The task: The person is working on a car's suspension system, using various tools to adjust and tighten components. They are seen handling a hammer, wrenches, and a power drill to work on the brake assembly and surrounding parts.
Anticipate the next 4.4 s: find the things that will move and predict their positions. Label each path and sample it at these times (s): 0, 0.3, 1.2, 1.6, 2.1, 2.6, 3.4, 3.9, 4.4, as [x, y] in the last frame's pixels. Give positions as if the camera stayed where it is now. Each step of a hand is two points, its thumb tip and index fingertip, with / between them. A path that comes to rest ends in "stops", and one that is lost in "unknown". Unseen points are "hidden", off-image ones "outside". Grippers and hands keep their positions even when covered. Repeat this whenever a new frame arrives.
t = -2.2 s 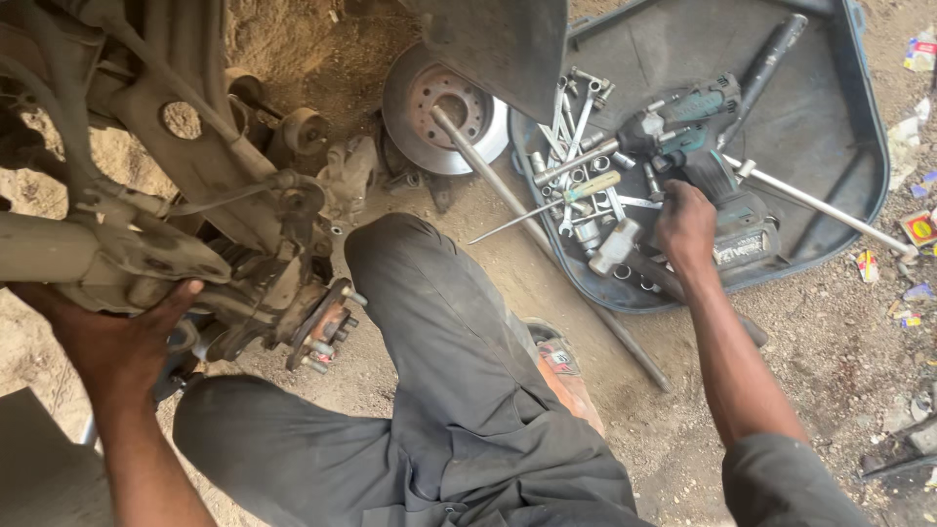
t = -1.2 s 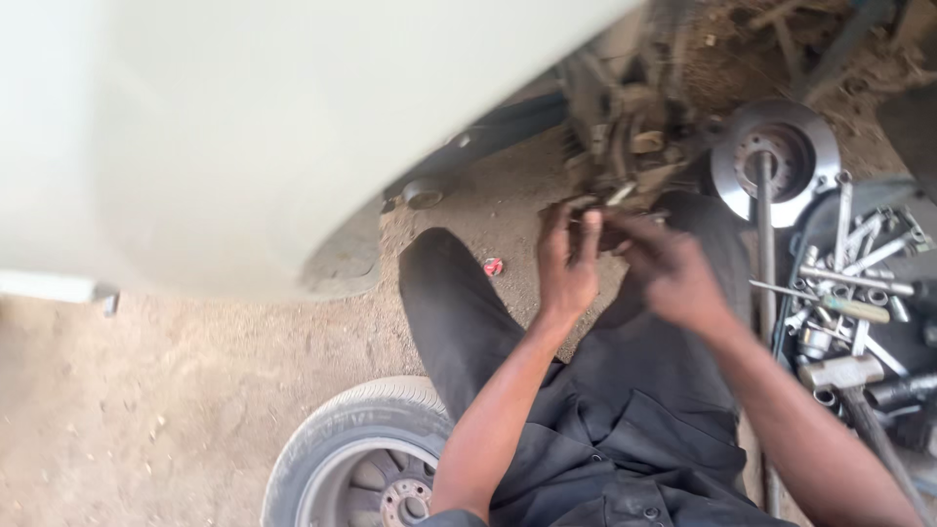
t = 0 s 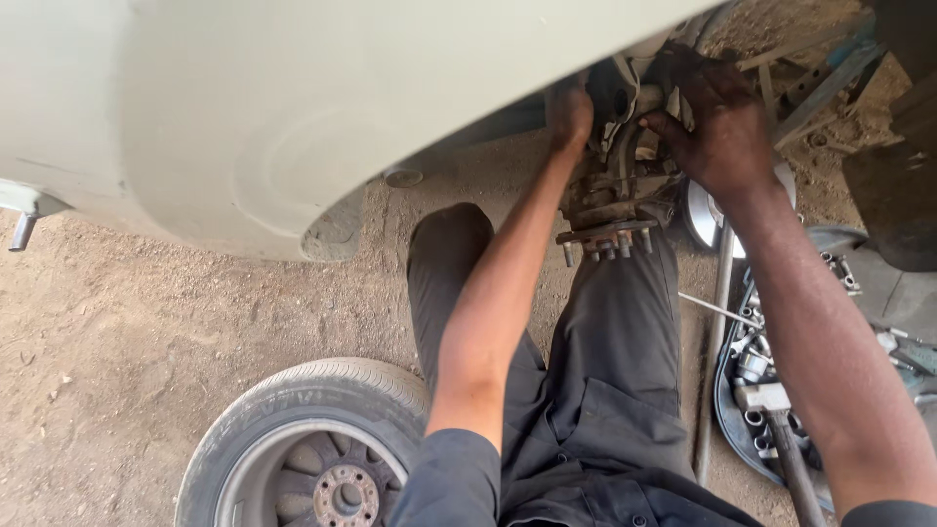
steering knuckle with studded wheel hub: [606, 212] [624, 209] [651, 205] [633, 204] [644, 215] [645, 207] [640, 175] [649, 204] [654, 177]
left hand: [579, 77]/[582, 65] [604, 76]/[606, 59] [628, 60]/[629, 37] [629, 76]/[629, 55] [632, 66]/[628, 47] [631, 69]/[625, 50] [605, 81]/[594, 69] [607, 95]/[596, 89] [607, 82]/[592, 81]
right hand: [649, 124]/[672, 80] [650, 110]/[660, 82] [701, 92]/[709, 77] [624, 162]/[669, 124] [653, 171]/[657, 124] [647, 156]/[677, 119] outside [710, 63]/[772, 23] [733, 40]/outside

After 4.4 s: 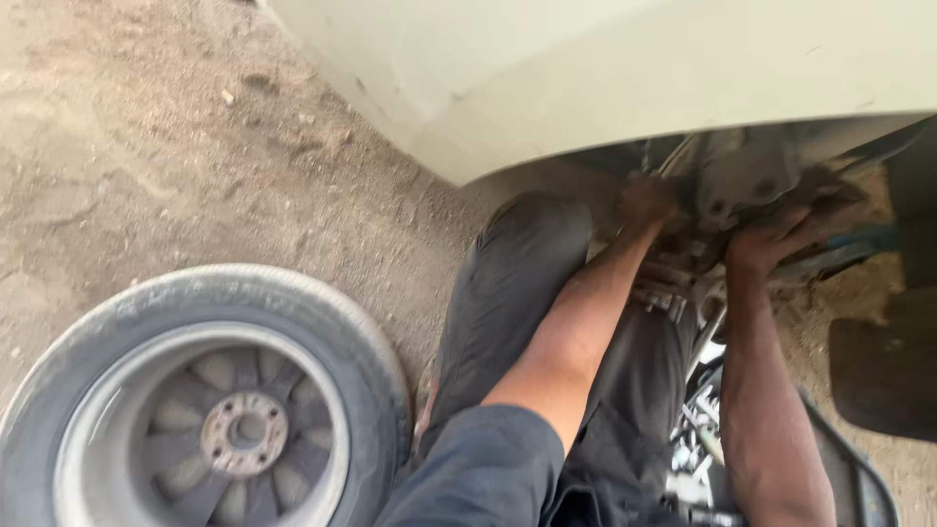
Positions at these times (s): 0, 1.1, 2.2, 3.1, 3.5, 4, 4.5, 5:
steering knuckle with studded wheel hub: [676, 275] [674, 291] [684, 307] [681, 310] [684, 312] [683, 317] [663, 311] [676, 326]
left hand: [674, 180]/[657, 171] [657, 232]/[632, 216] [657, 247]/[641, 223] [659, 254]/[647, 252] [663, 258]/[656, 257] [661, 262]/[653, 269] [674, 226]/[684, 218] [709, 255]/[714, 240]
right hand: [805, 211]/[864, 200] [883, 192]/[867, 163] [771, 254]/[786, 216] [775, 249]/[773, 241] [770, 251]/[769, 246] [763, 256]/[763, 245] [753, 258]/[749, 242] [756, 258]/[757, 241]

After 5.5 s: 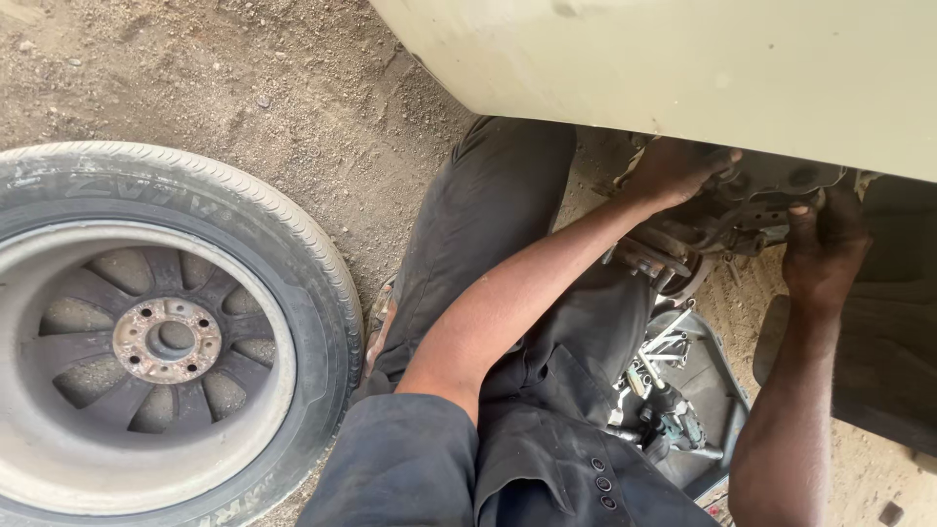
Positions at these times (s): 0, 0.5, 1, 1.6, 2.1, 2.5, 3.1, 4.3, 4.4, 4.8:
steering knuckle with studded wheel hub: [662, 242] [667, 239] [662, 246] [671, 245] [681, 255] [665, 255] [679, 246] [672, 227] stops
left hand: [742, 153]/[725, 161] [749, 175]/[729, 136] [750, 138]/[743, 141] [801, 129]/[791, 120] [801, 136]/[791, 126] [778, 153]/[769, 140] [735, 123]/[744, 95] [762, 104]/[755, 122] [760, 93]/[754, 101] [753, 90]/[747, 101]
right hand: [793, 200]/[799, 184] [796, 194]/[803, 175] [793, 208]/[800, 187] [786, 201]/[824, 171] [796, 195]/[818, 178] [804, 235]/[840, 204] [787, 215]/[806, 201] [781, 178]/[828, 156] [778, 165]/[811, 165] [772, 157]/[798, 160]

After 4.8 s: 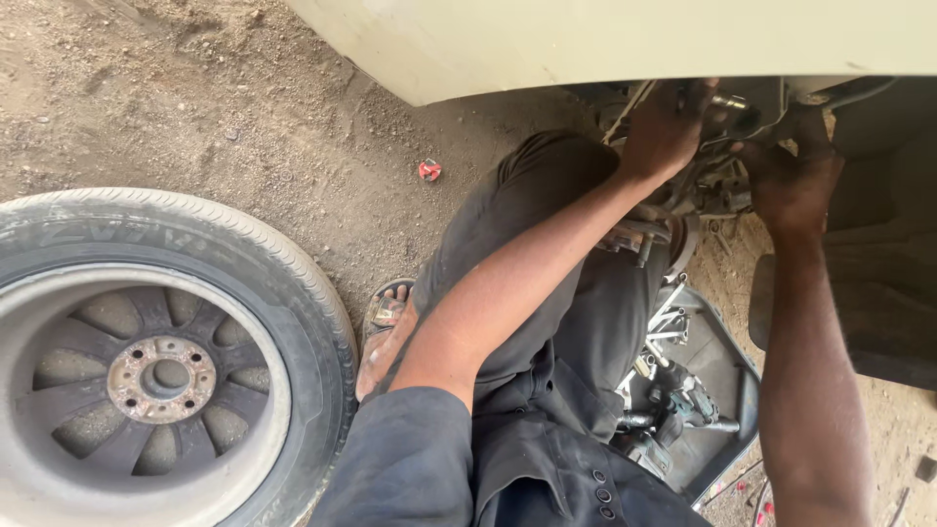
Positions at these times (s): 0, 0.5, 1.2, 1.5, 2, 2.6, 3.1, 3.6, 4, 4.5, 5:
steering knuckle with studded wheel hub: [647, 222] [642, 222] [634, 221] [631, 221] [633, 217] [643, 212] [642, 191] [634, 204] [618, 192] [618, 175] [560, 237]
silver steel bolt: [728, 102] [702, 131] [703, 124] [737, 103] [731, 101] [728, 102] [731, 87] [734, 92] [718, 79] [688, 116] [659, 152]
left hand: [705, 86]/[703, 96] [669, 117]/[670, 110] [677, 108]/[684, 101] [723, 66]/[722, 72] [749, 96]/[738, 80] [719, 98]/[714, 84] [727, 78]/[722, 63] [724, 80]/[716, 51] [723, 82]/[707, 43] unknown
right hand: [734, 145]/[759, 146] [716, 178]/[754, 159] [660, 188]/[687, 175] [663, 191]/[681, 169] [660, 186]/[684, 168] [733, 191]/[752, 181] [725, 156]/[714, 133] [735, 157]/[717, 126] [733, 158]/[711, 128] [736, 155]/[722, 127] [621, 258]/[651, 270]

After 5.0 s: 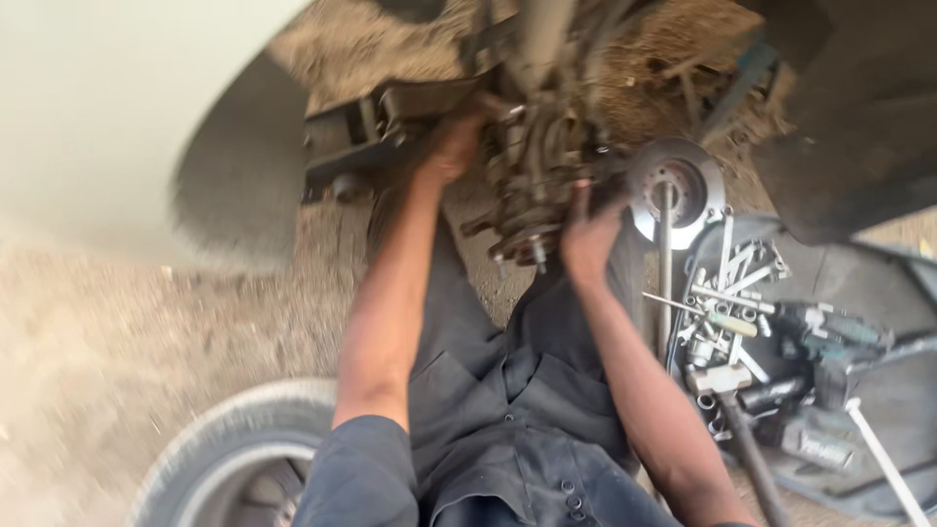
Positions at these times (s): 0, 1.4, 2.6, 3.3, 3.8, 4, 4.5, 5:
short sledge hammer with dark handle: [738, 425] [431, 241] [497, 249] [449, 264] [505, 222] [468, 242] [446, 270] [715, 345]
steering knuckle with studded wheel hub: [530, 217] [484, 131] [484, 131] [484, 131] [484, 131] [484, 131] [484, 131] [612, 76]
left hand: [483, 78]/[476, 38] [460, 87]/[461, 96] [452, 96]/[466, 107] unknown
right hand: [582, 201]/[622, 192] [399, 222]/[435, 189] [434, 205]/[449, 194] [417, 200]/[431, 180] [426, 196]/[448, 159] [425, 181]/[455, 136] [424, 268]/[453, 230] [703, 345]/[747, 327]

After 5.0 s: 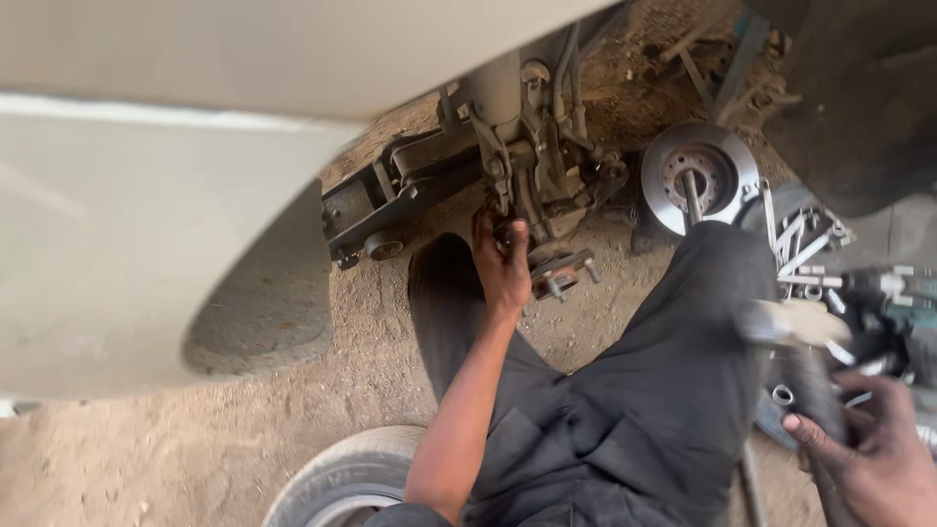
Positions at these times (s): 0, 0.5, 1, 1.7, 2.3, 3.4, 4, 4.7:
short sledge hammer with dark handle: [814, 403] [875, 465] [862, 476] stops
steering knuckle with studded wheel hub: [549, 256] [645, 242] [653, 255] [595, 286] [565, 310] [601, 267] [616, 261] [594, 262]
silver steel bolt: hidden hidden hidden hidden hidden hidden [823, 385] [685, 316]
left hand: [518, 226]/[503, 210] [542, 208]/[519, 204] [554, 214]/[517, 192] [535, 242]/[515, 235] [570, 225]/[541, 225] [550, 221]/[530, 214] [575, 220]/[550, 227] [628, 349]/[653, 312]
right hand: [786, 417]/[842, 387] [843, 440]/[851, 422] [888, 367]/[885, 362] [827, 252]/[821, 235] [790, 342]/[803, 307] [808, 418]/[816, 406] [818, 381]/[828, 366] [718, 341]/[733, 334]

